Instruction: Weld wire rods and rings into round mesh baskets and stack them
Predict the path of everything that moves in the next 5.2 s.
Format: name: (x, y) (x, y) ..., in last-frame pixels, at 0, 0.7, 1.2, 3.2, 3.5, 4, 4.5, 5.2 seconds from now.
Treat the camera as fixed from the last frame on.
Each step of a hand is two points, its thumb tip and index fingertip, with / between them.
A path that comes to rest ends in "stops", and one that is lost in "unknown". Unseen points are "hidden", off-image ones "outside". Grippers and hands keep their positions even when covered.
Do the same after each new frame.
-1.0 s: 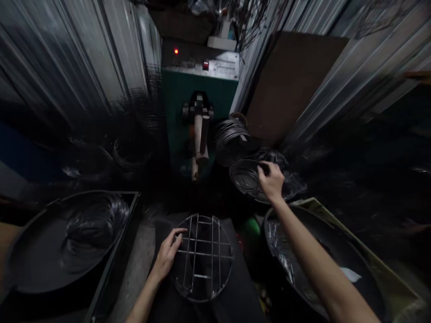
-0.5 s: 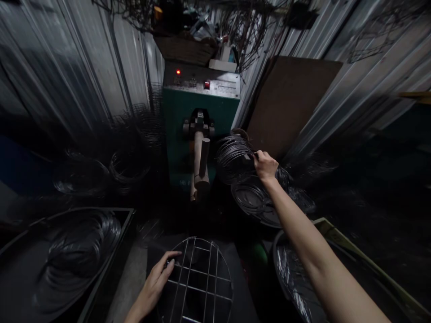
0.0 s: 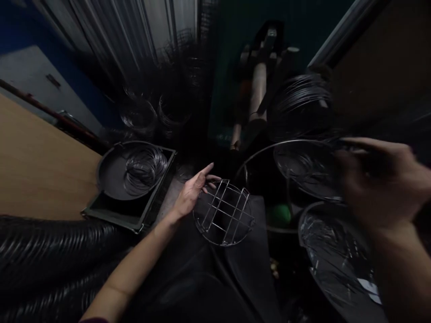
thin metal wire ring: (296, 186) (223, 210) (223, 210) hidden (223, 209) (224, 211) (224, 212) (220, 216)
thin metal wire ring: hidden hidden hidden (100, 172) (172, 178) (224, 212) (224, 213) (220, 217)
left hand: (200, 173)/(209, 165) (211, 181)/(215, 178) (215, 192)/(215, 176) (99, 172)/(97, 169) (164, 170)/(165, 166) (217, 182)/(221, 179) (215, 183)/(219, 179) (213, 185)/(216, 181)
right hand: (325, 161)/(328, 143) (251, 197)/(246, 191) (245, 210)/(252, 198) unknown

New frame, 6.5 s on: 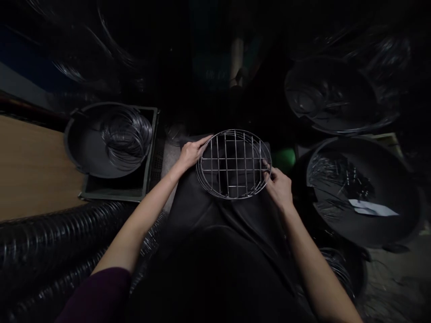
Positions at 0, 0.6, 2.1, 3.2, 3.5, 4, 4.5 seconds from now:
round wire mesh basket: (234, 164) (238, 164) (236, 168) (251, 138) (248, 164) (244, 164) (248, 124)
short metal wire rod: hidden hidden hidden hidden (324, 191) (246, 173) (242, 124)
left hand: (207, 146)/(212, 136) (208, 147)/(211, 139) (215, 146)/(218, 138) (226, 157)/(243, 105) (228, 177)/(236, 140) (227, 176)/(235, 149) (224, 143)/(234, 110)
right hand: (264, 172)/(261, 166) (235, 199)/(259, 180) (240, 206)/(261, 186) (331, 182)/(330, 179) (322, 187)/(322, 189) (250, 176)/(244, 177) (248, 143)/(238, 132)

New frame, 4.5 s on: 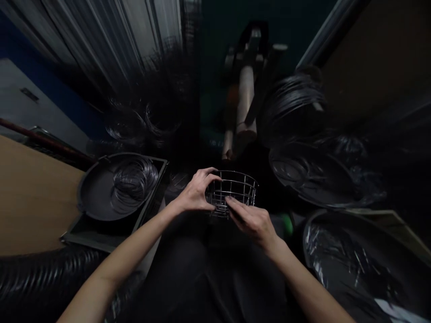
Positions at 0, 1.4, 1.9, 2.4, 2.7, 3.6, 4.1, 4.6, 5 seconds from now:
round wire mesh basket: (232, 193) (229, 174) (228, 172) (224, 167) (226, 163) (227, 183) (228, 182) (229, 178) (227, 178)
short metal wire rod: (228, 193) (229, 169) (237, 167) (235, 161) hidden hidden hidden hidden hidden
short metal wire rod: hidden hidden hidden hidden hidden (225, 185) (226, 180) (227, 176) (229, 172)
left hand: (214, 205)/(222, 181) (217, 183)/(225, 160) (219, 176)/(224, 153) (222, 165)/(225, 142) (209, 172)/(200, 143) (218, 196)/(221, 175) (222, 193)/(223, 170) (223, 188)/(225, 165) (223, 183)/(224, 162)
right hand: (233, 210)/(224, 199) (233, 183)/(226, 176) (241, 173)/(242, 174) (243, 158)/(243, 160) (278, 206)/(265, 209) (226, 198)/(223, 186) (232, 193)/(225, 185) (233, 187)/(227, 180) (233, 183)/(227, 175)

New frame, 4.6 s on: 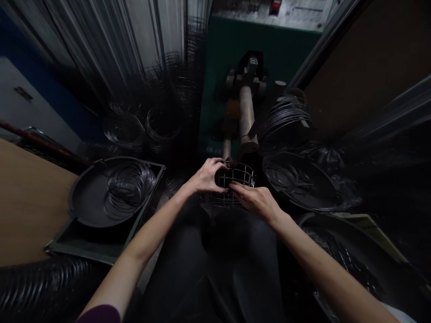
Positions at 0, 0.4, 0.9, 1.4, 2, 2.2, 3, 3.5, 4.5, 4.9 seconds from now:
round wire mesh basket: (231, 183) (229, 183) (229, 178) (227, 175) (224, 173) (226, 169) (228, 187) (236, 203) (230, 180) (227, 180)
short metal wire rod: (230, 181) (231, 177) (239, 171) (238, 165) hidden hidden hidden hidden hidden hidden
short metal wire rod: hidden hidden hidden hidden hidden hidden hidden (243, 207) (232, 177) (238, 175)
left hand: (225, 192)/(228, 171) (225, 188)/(227, 168) (227, 179)/(227, 159) (228, 167)/(228, 148) (211, 180)/(199, 155) (211, 179)/(200, 153) (212, 196)/(200, 163) (225, 213)/(231, 191) (223, 190)/(226, 168) (225, 183)/(225, 162)
right hand: (235, 191)/(229, 185) (235, 187)/(229, 180) (241, 176)/(239, 176) (242, 164)/(241, 163) unknown

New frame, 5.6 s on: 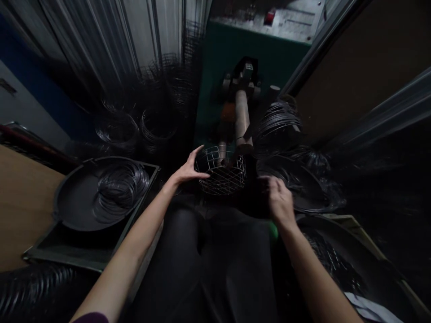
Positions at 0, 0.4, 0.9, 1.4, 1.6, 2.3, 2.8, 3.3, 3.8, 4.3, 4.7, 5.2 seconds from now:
round wire mesh basket: (221, 170) (216, 177) (222, 188) (227, 186) (227, 185) (225, 180) (223, 174) (221, 171) (221, 165) (223, 179) (225, 195) (226, 188)
short metal wire rod: hidden (250, 223) (221, 189) (226, 183) (227, 182) (235, 173) (235, 168) hidden hidden hidden hidden hidden
short metal wire rod: hidden hidden hidden hidden hidden hidden hidden hidden (303, 262) (323, 270) (240, 200) (228, 188)
left hand: (211, 178)/(205, 149) (203, 186)/(192, 158) (212, 198)/(220, 177) (215, 195)/(224, 174) (216, 193)/(224, 172) (217, 181)/(223, 161) (220, 170)/(223, 149) (206, 179)/(196, 152) (208, 183)/(200, 150) (205, 188)/(192, 156) (213, 207)/(225, 185) (212, 199)/(222, 177)
right hand: (269, 177)/(258, 180) (245, 225)/(242, 210) (221, 195)/(221, 188) (231, 196)/(225, 187) (231, 194)/(225, 185) (236, 179)/(237, 179) (238, 168)/(240, 167) (296, 260)/(299, 265) (308, 267)/(308, 268) (311, 254)/(309, 258) (241, 210)/(237, 209) (231, 198)/(225, 191)

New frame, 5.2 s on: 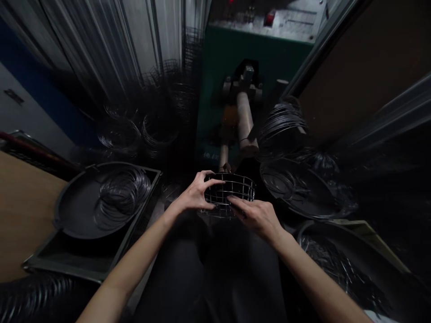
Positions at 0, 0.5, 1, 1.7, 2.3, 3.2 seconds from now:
round wire mesh basket: (228, 195) (227, 188) (225, 186) (224, 176) (219, 192) (227, 186)
short metal wire rod: (230, 195) (229, 185) (235, 180) hidden hidden hidden
short metal wire rod: hidden hidden hidden hidden (226, 201) (228, 184)
left hand: (213, 207)/(224, 184) (213, 196)/(223, 174) (215, 188)/(222, 167) (207, 186)/(197, 158) (211, 203)/(216, 182) (219, 196)/(224, 174)
right hand: (234, 206)/(227, 198) (233, 194)/(228, 187) (240, 185)/(240, 185) (274, 225)/(264, 230) (229, 206)/(228, 207) (232, 196)/(225, 187)

